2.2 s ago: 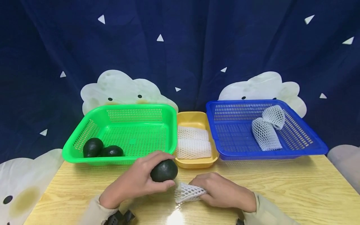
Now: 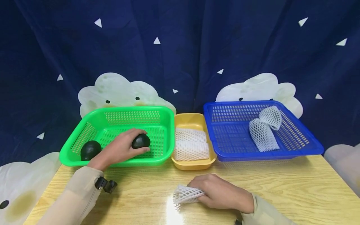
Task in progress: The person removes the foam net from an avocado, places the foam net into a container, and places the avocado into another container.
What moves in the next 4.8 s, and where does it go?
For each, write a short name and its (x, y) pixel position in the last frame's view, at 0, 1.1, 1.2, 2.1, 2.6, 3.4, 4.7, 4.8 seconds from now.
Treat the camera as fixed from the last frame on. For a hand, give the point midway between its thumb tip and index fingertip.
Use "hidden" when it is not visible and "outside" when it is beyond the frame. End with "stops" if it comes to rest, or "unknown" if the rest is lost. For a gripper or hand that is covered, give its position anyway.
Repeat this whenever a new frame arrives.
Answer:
dark green avocado: (141, 142) (139, 147) (139, 147) (139, 150) (138, 150) (133, 153) stops
left hand: (150, 141) (147, 148) (147, 149) (147, 152) (147, 149) (149, 145) (160, 165) (160, 166)

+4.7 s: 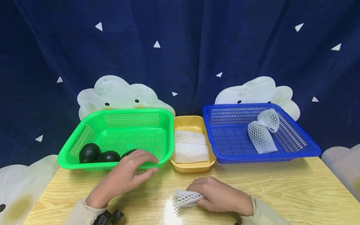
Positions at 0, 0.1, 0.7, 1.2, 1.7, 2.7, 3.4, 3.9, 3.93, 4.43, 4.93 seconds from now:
white foam net: (187, 199) (187, 199) (188, 198) (190, 194) (193, 180) (184, 141) (179, 123) (179, 121) (179, 121) (178, 120) (180, 128)
left hand: (160, 167) (160, 168) (168, 179) (169, 180) (171, 181) stops
right hand: (193, 198) (193, 198) (191, 197) (193, 192) (197, 178) (194, 139) (185, 122) (184, 121) (185, 121) (186, 119) (185, 129)

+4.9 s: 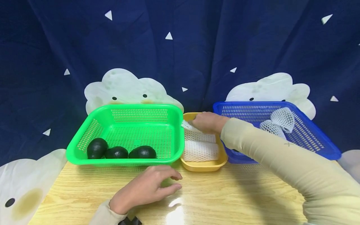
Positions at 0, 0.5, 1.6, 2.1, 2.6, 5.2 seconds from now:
white foam net: (190, 126) (192, 134) (200, 139) stops
right hand: (195, 127) (198, 137) (202, 133) (219, 121) (241, 119) (264, 127)

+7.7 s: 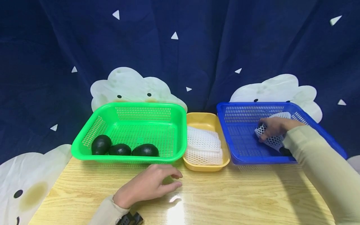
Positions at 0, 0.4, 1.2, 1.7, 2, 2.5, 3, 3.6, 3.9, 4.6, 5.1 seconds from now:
dark green avocado: hidden (267, 132) (260, 131) (257, 129) (254, 129) (253, 131) (251, 138) (244, 148) (240, 157) (227, 188) (211, 196)
white foam net: hidden (272, 138) (267, 138) (265, 136) (257, 133) (256, 134) (254, 139) (247, 150) (243, 159) (230, 189) (214, 198)
left hand: (183, 181) (183, 181) (183, 182) (184, 183) (184, 184) (184, 184) (185, 185) (185, 185) (185, 186) (186, 187) (188, 189)

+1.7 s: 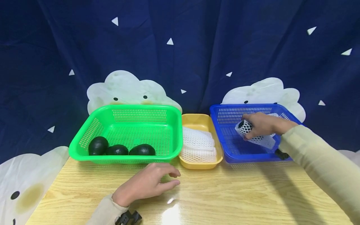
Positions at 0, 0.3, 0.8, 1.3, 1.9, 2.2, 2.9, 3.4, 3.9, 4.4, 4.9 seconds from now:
dark green avocado: (247, 128) (245, 128) (244, 130) (242, 136) (236, 145) (232, 153) (221, 182) (206, 191) (198, 195) (194, 196) (195, 196)
white foam net: (254, 134) (248, 131) (246, 132) (244, 137) (239, 146) (235, 154) (224, 183) (209, 192) (201, 196) (196, 197) (196, 198)
left hand: (181, 179) (181, 180) (181, 180) (182, 181) (182, 181) (182, 181) (183, 183) (185, 185) (187, 187) (189, 190) (191, 190)
right hand: (243, 128) (241, 130) (240, 133) (237, 137) (231, 148) (227, 156) (217, 183) (203, 192) (195, 196) (187, 198) (189, 198)

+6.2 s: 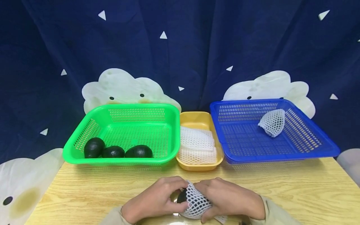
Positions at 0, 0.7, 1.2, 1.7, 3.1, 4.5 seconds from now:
dark green avocado: (192, 200) (191, 200) (190, 200) (190, 200) (187, 201) (182, 205)
left hand: (191, 196) (191, 197) (192, 199) (191, 200) (190, 198) (193, 209)

